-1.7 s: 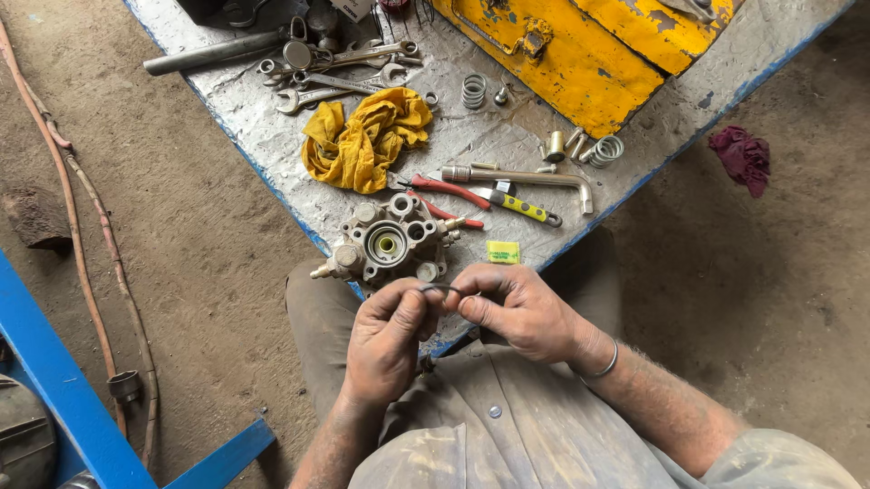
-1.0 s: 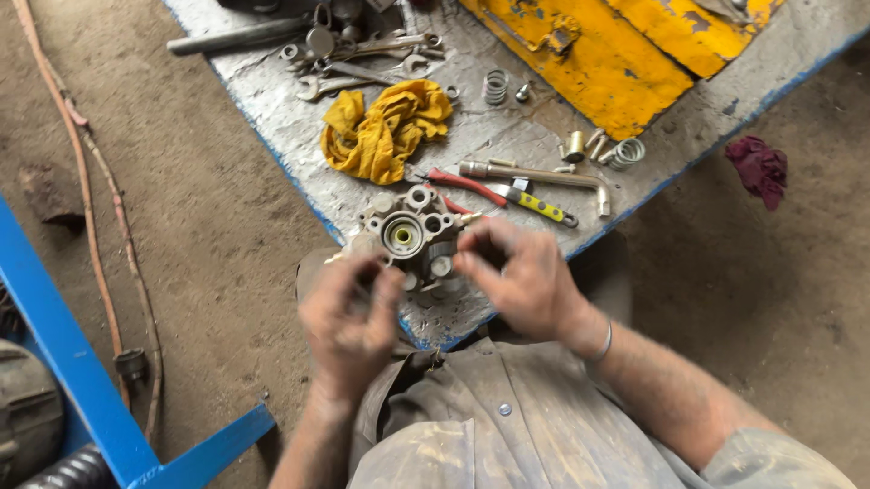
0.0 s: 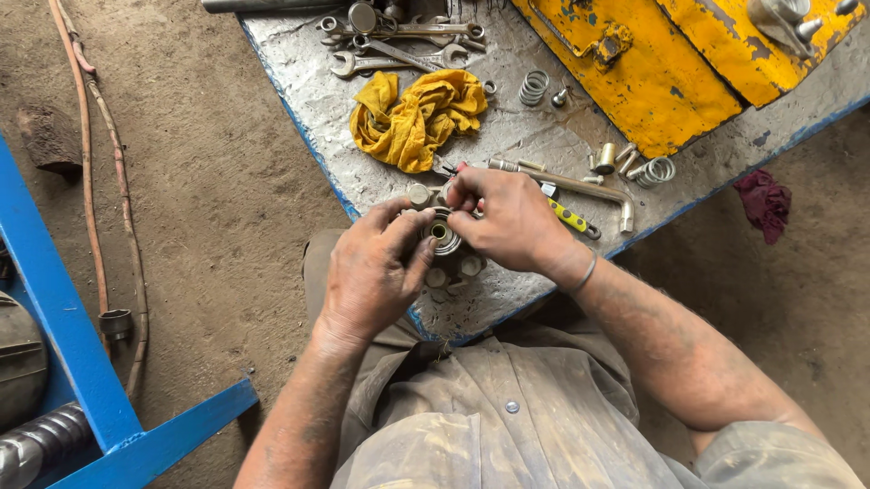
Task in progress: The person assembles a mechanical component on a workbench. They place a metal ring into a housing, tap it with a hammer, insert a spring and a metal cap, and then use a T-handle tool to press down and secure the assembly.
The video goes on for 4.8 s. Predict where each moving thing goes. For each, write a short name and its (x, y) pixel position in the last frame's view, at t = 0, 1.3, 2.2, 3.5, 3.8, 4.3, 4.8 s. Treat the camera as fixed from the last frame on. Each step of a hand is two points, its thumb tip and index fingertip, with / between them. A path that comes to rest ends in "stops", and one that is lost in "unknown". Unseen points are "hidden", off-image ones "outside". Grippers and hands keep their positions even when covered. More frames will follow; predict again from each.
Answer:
left hand: (431, 243)/(429, 214) (427, 260)/(408, 190) (431, 258)/(409, 193) (429, 264)/(406, 194) (424, 263)/(408, 193) (430, 258)/(406, 192) (438, 269)/(406, 204)
right hand: (451, 217)/(457, 208) (472, 263)/(440, 238) (432, 264)/(426, 213) (432, 233)/(435, 213) (430, 228)/(438, 208) (431, 197)/(444, 189) (502, 225)/(496, 210)

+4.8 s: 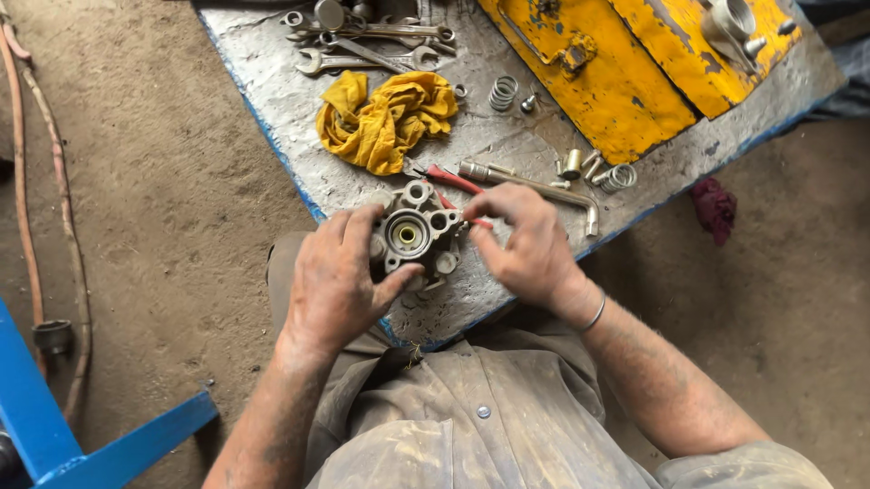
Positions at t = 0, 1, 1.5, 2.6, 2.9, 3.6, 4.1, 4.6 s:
knife with yellow and grey handle: (528, 213) (528, 213) (557, 212) (604, 248) (493, 202) (489, 175) (495, 164) (430, 156)
left hand: (413, 272)/(381, 205) (437, 290)/(391, 218) (439, 290)/(381, 218) (454, 333)/(439, 340) (387, 256)/(360, 220) (405, 252)/(379, 205) (405, 263)/(388, 226) (405, 260)/(388, 230)
right hand: (477, 228)/(471, 213) (525, 229)/(521, 214) (564, 223)/(558, 208) (487, 282)/(482, 287) (424, 213)/(423, 205) (426, 206)/(428, 196) (427, 209)/(431, 204) (416, 206)/(419, 205)

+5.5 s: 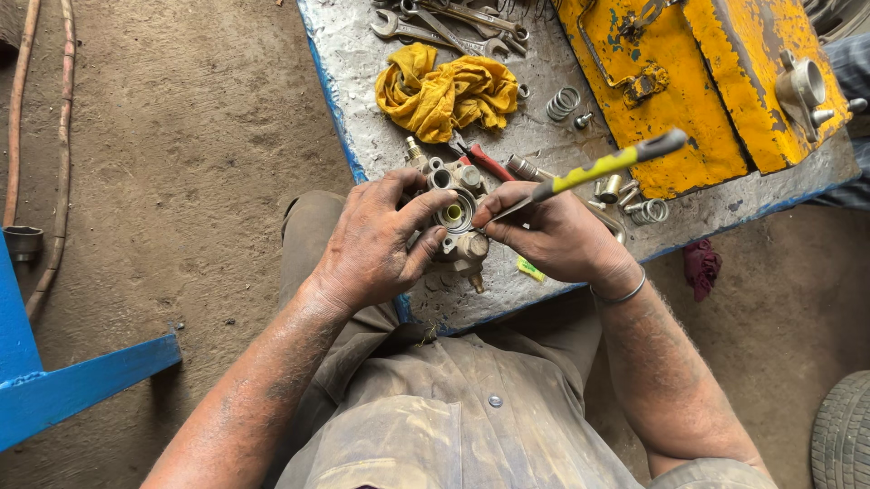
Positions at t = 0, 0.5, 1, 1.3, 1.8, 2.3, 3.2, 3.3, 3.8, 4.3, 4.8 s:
knife with yellow and grey handle: (571, 179) (565, 181) (597, 185) (573, 206) (563, 218) (562, 196) (558, 190) (558, 189) (585, 185) (574, 188) (562, 161)
left hand: (442, 236)/(449, 194) (439, 234)/(447, 192) (443, 236)/(443, 166) (456, 268)/(442, 169) (458, 263)/(448, 169) (459, 264)/(448, 170) (462, 265)/(451, 172) (462, 263)/(451, 171) (478, 272)/(444, 167) (483, 263)/(435, 171) (489, 258)/(437, 171)
right hand: (485, 233)/(480, 221) (482, 229)/(474, 221) (495, 210)/(493, 200) (468, 221)/(470, 209) (457, 228)/(460, 215) (455, 216)/(457, 207) (458, 214)/(457, 205) (457, 213)/(455, 206) (480, 179)/(486, 173) (465, 192)/(473, 186) (455, 184)/(465, 182)

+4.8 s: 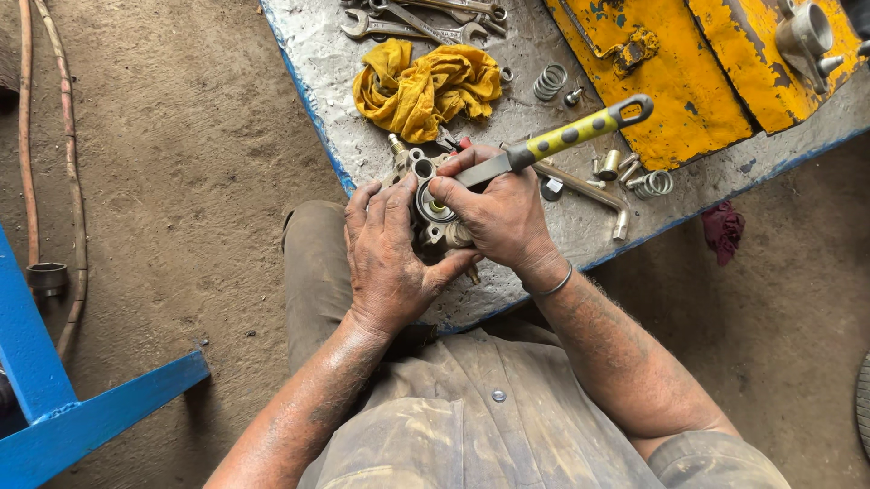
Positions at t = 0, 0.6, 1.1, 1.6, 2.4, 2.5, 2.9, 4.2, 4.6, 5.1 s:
knife with yellow and grey handle: (541, 147) (537, 144) (535, 144) (540, 150) (547, 163) (548, 169) (541, 164) (573, 186) (557, 201) (542, 214)
left hand: (478, 255)/(413, 175) (473, 256)/(413, 178) (474, 254)/(412, 176) (476, 254)/(415, 177) (468, 258)/(423, 174) (465, 258)/(423, 174) (457, 260)/(427, 170) (426, 262)/(428, 172) (425, 259)/(429, 172) (422, 267)/(420, 175)
right hand: (434, 184)/(444, 181) (429, 184)/(440, 180) (430, 187)/(441, 181) (432, 199)/(444, 193) (438, 212)/(448, 205) (440, 211)/(449, 204) (438, 214)/(447, 205) (468, 182)/(465, 173) (459, 183)/(460, 174) (446, 191)/(443, 181)

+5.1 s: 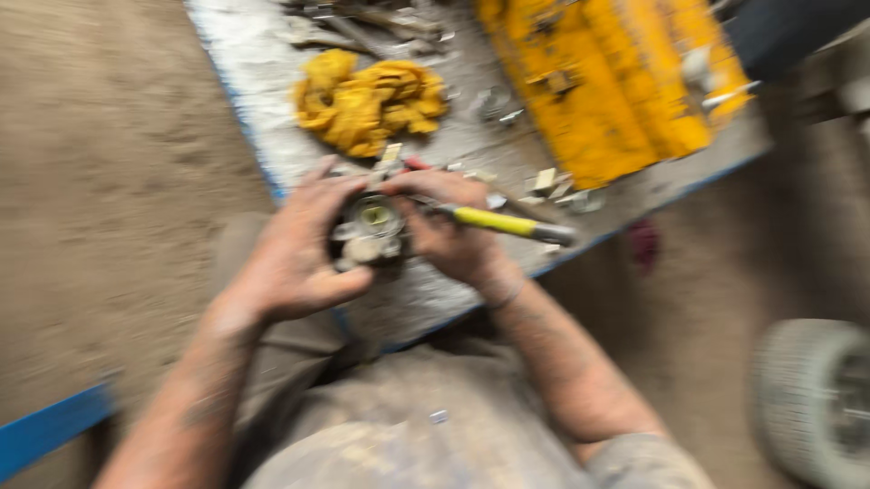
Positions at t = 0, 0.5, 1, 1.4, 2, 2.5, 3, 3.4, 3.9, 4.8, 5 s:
knife with yellow and grey handle: (483, 220) (505, 203) (492, 208) (496, 207) (511, 222) (520, 232) (524, 218) (527, 221) (520, 220) (501, 232) (482, 223)
left hand: (362, 274)/(360, 180) (369, 270)/(366, 181) (365, 271)/(360, 177) (365, 271)/(362, 180) (402, 271)/(357, 183) (410, 282)/(352, 197) (382, 282)/(354, 230) (392, 262)/(385, 212) (396, 258)/(388, 206) (395, 256)/(384, 196) (400, 252)/(388, 197)
right hand: (386, 195)/(383, 186) (390, 189)/(385, 182) (382, 190)/(380, 183) (391, 190)/(389, 186) (411, 195)/(408, 189) (424, 208)/(420, 203) (424, 206)/(423, 201) (423, 207)/(422, 200) (420, 208)/(419, 201) (412, 210)/(412, 206) (415, 199)/(411, 195)

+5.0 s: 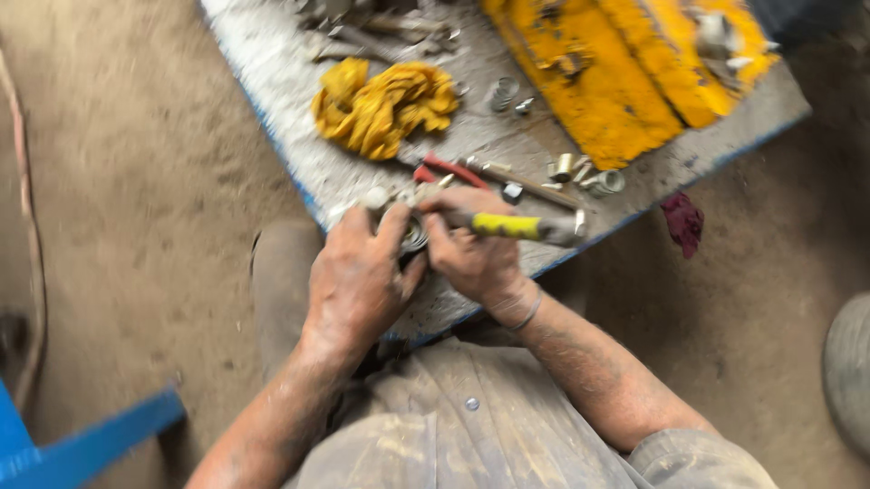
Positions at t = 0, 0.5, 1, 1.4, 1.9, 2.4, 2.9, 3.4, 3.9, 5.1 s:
metal valve housing with ports: (404, 224) (392, 232) (379, 236) (396, 234) (392, 225) stops
knife with yellow and grey handle: (498, 224) (514, 159) (497, 159) stops
flanged metal cap with bolts: (718, 43) (718, 43) (718, 43) (701, 54) (481, 214) (371, 284) (385, 291) (411, 291) (418, 304) (421, 290)
small yellow-green packet: hidden (510, 254) (510, 254) (510, 254) (510, 254) (510, 254) (482, 265) (474, 288) (467, 311) (470, 305)
left hand: (419, 259)/(403, 208) (420, 274)/(379, 205) (402, 285)/(356, 222) (418, 291)/(395, 237) (412, 310)/(385, 236) (341, 310)/(366, 249) (363, 318)/(376, 254) (392, 327)/(396, 254) (386, 328)/(416, 264) (419, 331)/(407, 264)
right hand: (428, 207)/(424, 203) (523, 212)/(520, 216) (640, 149)/(641, 147) (683, 83)/(708, 85) (514, 243)/(521, 220) (492, 265)/(501, 238) (481, 277)/(487, 271) (478, 293)/(466, 291) (474, 317)/(466, 310) (473, 308)/(479, 297)

